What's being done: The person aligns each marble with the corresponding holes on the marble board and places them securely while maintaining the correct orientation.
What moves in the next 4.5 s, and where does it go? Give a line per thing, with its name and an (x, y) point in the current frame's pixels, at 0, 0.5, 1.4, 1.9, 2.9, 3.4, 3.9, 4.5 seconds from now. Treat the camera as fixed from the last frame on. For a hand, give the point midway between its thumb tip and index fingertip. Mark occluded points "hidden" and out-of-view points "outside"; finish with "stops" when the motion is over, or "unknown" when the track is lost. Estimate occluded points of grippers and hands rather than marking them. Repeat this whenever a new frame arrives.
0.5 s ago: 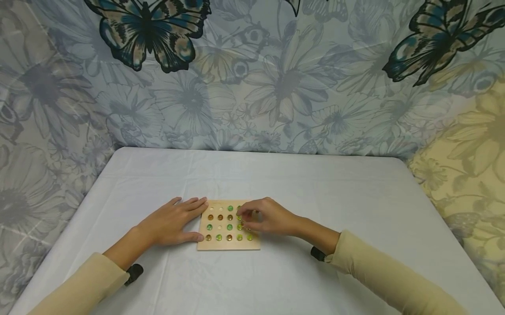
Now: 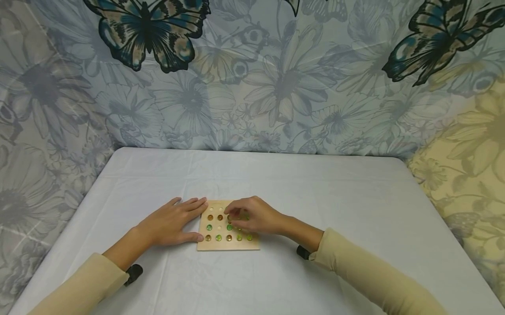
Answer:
amber glass marble: (230, 222) (220, 225) stops
dark green glass marble: hidden hidden hidden hidden (282, 222) (280, 220) (271, 217) (247, 210)
right hand: (234, 221) (225, 224) (233, 217) (265, 214) (286, 221) (285, 220) (276, 214) (251, 208)

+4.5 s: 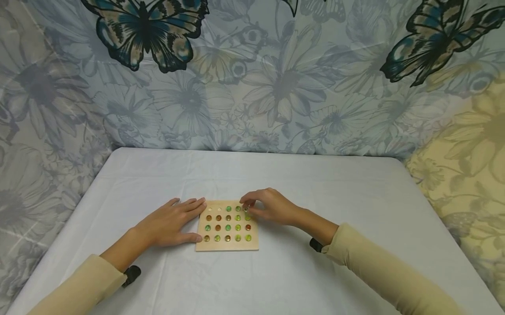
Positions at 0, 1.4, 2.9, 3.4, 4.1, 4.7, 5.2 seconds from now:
dark green glass marble: (245, 210) (219, 207) stops
light green glass marble: (269, 210) (269, 210) (269, 210) (270, 210) (266, 209) (249, 195) (234, 194)
right hand: (250, 208) (222, 207) (273, 208) (274, 210) (270, 207) (253, 193) (237, 193)

